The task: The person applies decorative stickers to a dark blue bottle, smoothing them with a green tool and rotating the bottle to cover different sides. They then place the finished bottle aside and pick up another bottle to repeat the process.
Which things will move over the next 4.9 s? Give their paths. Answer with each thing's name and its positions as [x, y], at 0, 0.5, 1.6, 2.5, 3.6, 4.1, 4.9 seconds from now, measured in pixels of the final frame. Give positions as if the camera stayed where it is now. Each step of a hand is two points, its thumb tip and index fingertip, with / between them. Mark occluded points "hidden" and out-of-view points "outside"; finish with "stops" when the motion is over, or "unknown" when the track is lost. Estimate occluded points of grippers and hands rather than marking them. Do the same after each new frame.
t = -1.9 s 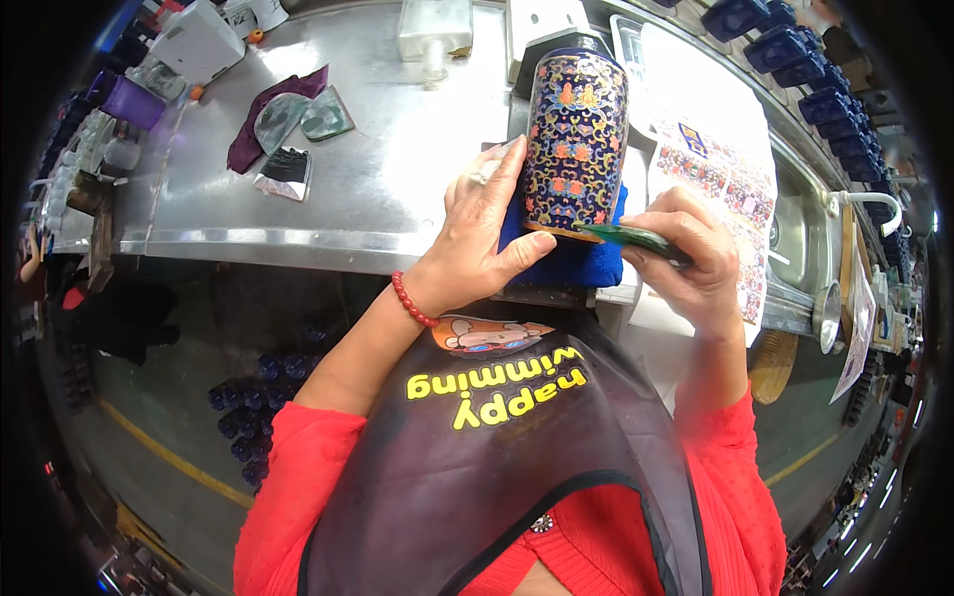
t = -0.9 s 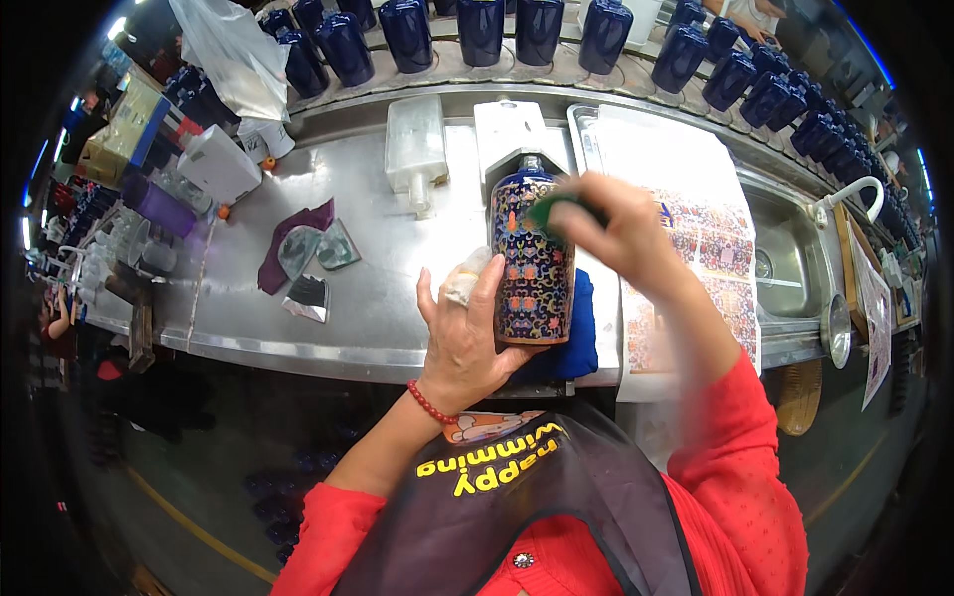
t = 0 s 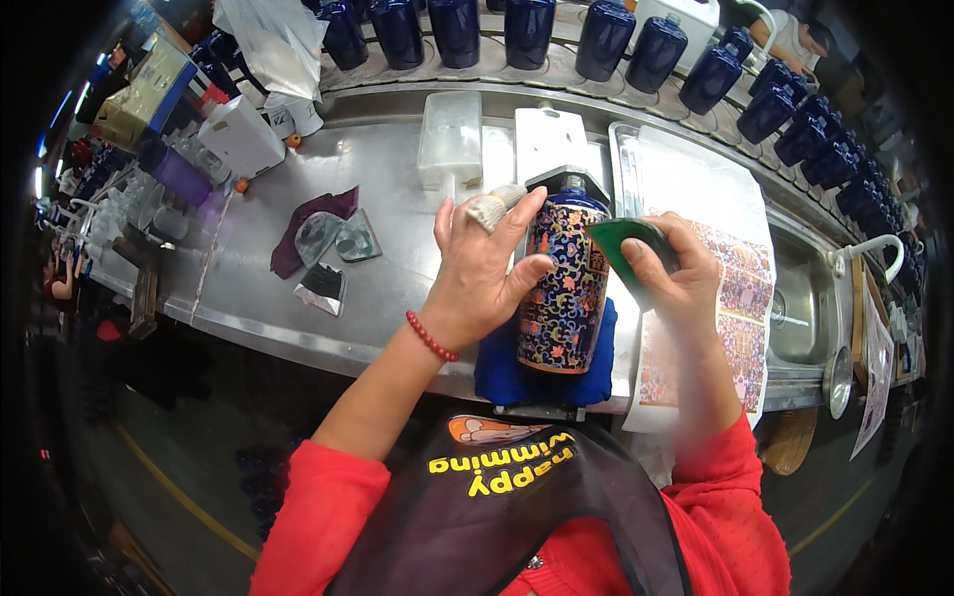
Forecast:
green squeegee: [629, 250] [634, 256] [636, 258] [638, 261] [565, 294] [637, 249] [638, 260]
left hand: [553, 271]/[539, 196] [562, 274]/[542, 203] [555, 288]/[529, 215] [588, 330]/[553, 213] [553, 368]/[541, 281] [604, 356]/[593, 249] [594, 325]/[595, 230]
right hand: [628, 252]/[631, 239] [629, 251]/[632, 238] [635, 249]/[636, 243] [637, 250]/[638, 245] [570, 285]/[552, 258] [640, 231]/[638, 227] [641, 243]/[638, 240]

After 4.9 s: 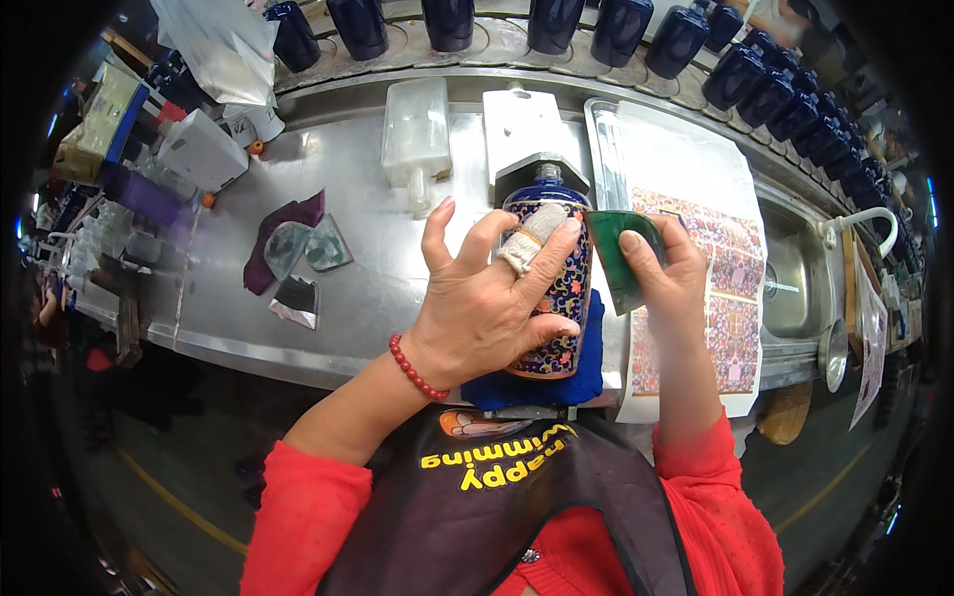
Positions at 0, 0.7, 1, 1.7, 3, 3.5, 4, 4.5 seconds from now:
green squeegee: [623, 250] [592, 248] [634, 193] [573, 207] [604, 215] [595, 225] [587, 233] [622, 231]
left hand: [580, 325]/[575, 224] [571, 391]/[577, 313] [558, 374]/[565, 301] [553, 369]/[540, 290] [586, 363]/[592, 258] [547, 377]/[537, 291] [552, 372]/[534, 281] [553, 373]/[510, 267]
right hand: [626, 233]/[623, 227] [595, 266]/[597, 238] [624, 195]/[626, 179] [586, 189]/[590, 173] [616, 195]/[606, 190] [601, 207]/[586, 205] [595, 221]/[585, 209] [594, 251]/[601, 227]

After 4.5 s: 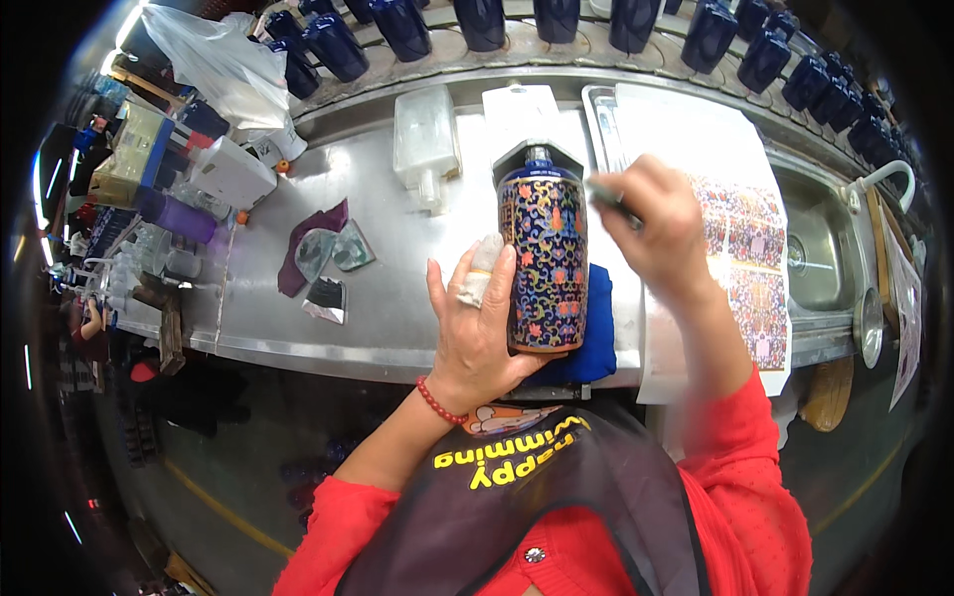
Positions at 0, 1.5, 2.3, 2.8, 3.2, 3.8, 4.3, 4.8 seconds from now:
green squeegee: [611, 201] [607, 261] [534, 335] [588, 186] [535, 338] [548, 293] [599, 171] [548, 329]
right hand: [588, 224]/[590, 199] [609, 284]/[602, 250] [567, 339]/[561, 329] [590, 221]/[595, 204] [550, 297]/[562, 286] [561, 299]/[560, 282] [585, 212]/[586, 188] [574, 333]/[565, 320]

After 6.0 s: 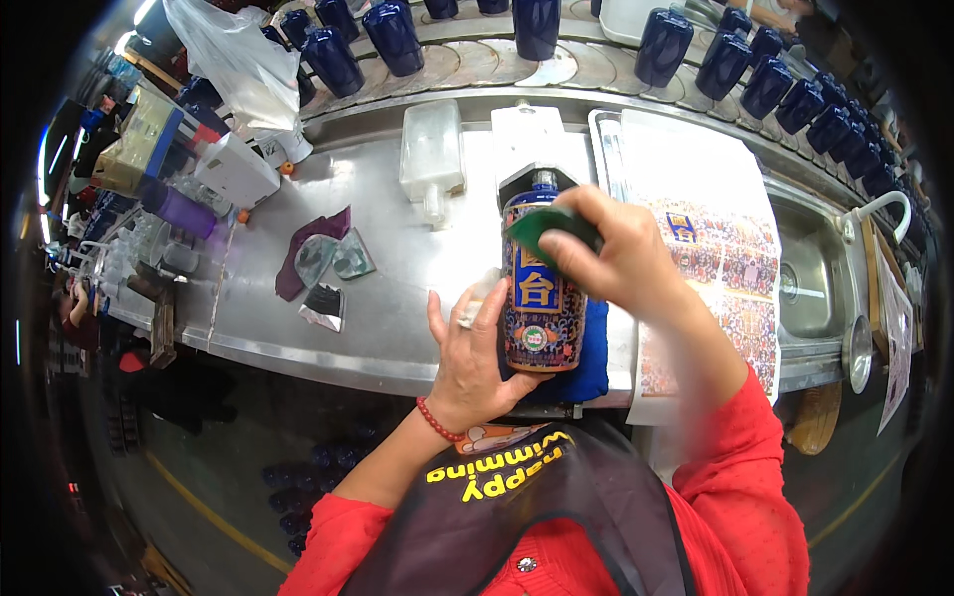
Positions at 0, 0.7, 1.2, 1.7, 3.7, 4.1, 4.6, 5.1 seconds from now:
green squeegee: [549, 231] [593, 244] [555, 265] [532, 388] [577, 227] [618, 232] [635, 348] [616, 345]
left hand: [554, 373]/[501, 282] [550, 367]/[514, 282] [546, 363]/[513, 284] [542, 353]/[496, 274] [543, 368]/[495, 277] [548, 365]/[508, 273] [543, 367]/[543, 302] [526, 361]/[522, 312]
right hand: [551, 238]/[555, 213] [594, 228]/[599, 188] [576, 291]/[569, 274] [564, 386]/[549, 378] [588, 260]/[589, 241] [583, 281]/[582, 257] [629, 353]/[633, 342] [614, 347]/[617, 336]

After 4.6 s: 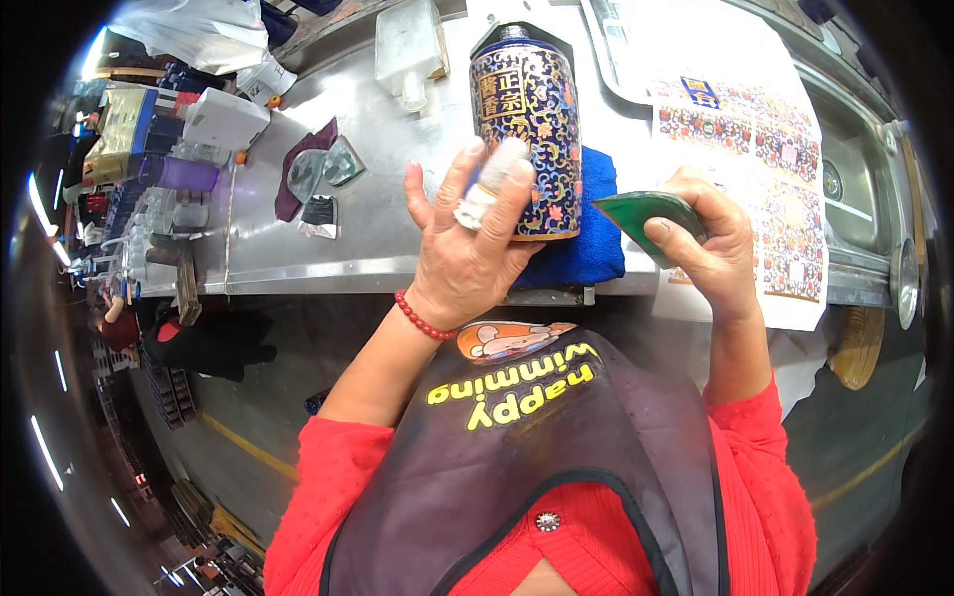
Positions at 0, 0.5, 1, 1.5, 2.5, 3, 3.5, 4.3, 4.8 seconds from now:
blue bottle with ornate decal: [528, 139] [526, 142] [529, 136] [527, 138] [534, 132] [333, 352] [268, 411] [308, 378] [321, 373]
green squeegee: [651, 219] [629, 217] [631, 210] [626, 212] [592, 317] [629, 237] [402, 299] hidden hidden
left hand: [547, 246]/[528, 164] [523, 240]/[509, 181] [545, 239]/[542, 171] [536, 241]/[488, 154] [516, 37]/[542, 69] [441, 121]/[425, 102] [223, 411]/[215, 401] [299, 383]/[297, 390] [312, 379]/[311, 388]
right hand: [645, 224]/[650, 212] [627, 218]/[630, 207] [628, 211]/[631, 198] [624, 214]/[628, 201] [597, 319]/[582, 303] [644, 239]/[622, 231] [387, 296]/[363, 250] [323, 250]/[294, 242] [328, 246]/[304, 220]

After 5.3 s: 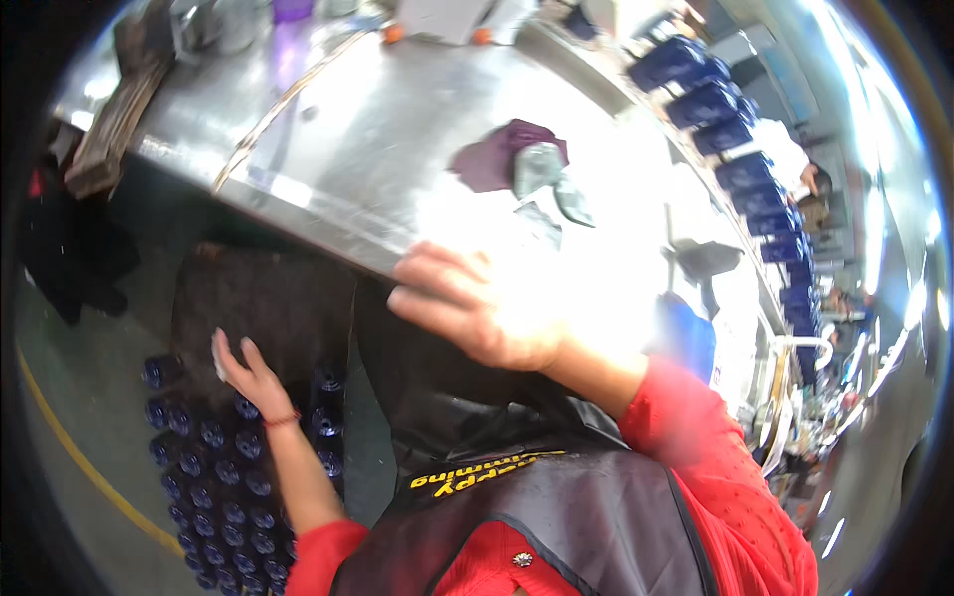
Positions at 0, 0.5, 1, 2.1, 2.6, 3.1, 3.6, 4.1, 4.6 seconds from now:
plain dark blue bottle: hidden [714, 117] [689, 92] [704, 282] [698, 283] [699, 285] [697, 287] [704, 292] hidden
patterned decal sheet: [738, 309] [738, 309] [738, 309] [738, 309] [718, 303] [713, 282] [704, 261] stops
left hand: [244, 342]/[219, 333] [591, 288]/[599, 263] [574, 274]/[575, 257] [729, 249]/[715, 255] [718, 266]/[690, 235] [715, 267]/[689, 235] [710, 273]/[684, 239] [715, 280]/[687, 243] unknown
right hand: [445, 326]/[403, 292] [719, 76]/[724, 72] [708, 70]/[713, 72] [734, 259]/[707, 248] [740, 301]/[734, 290] [707, 265]/[699, 254] [704, 241]/[702, 231] [705, 239]/[705, 231] [709, 243]/[710, 239]

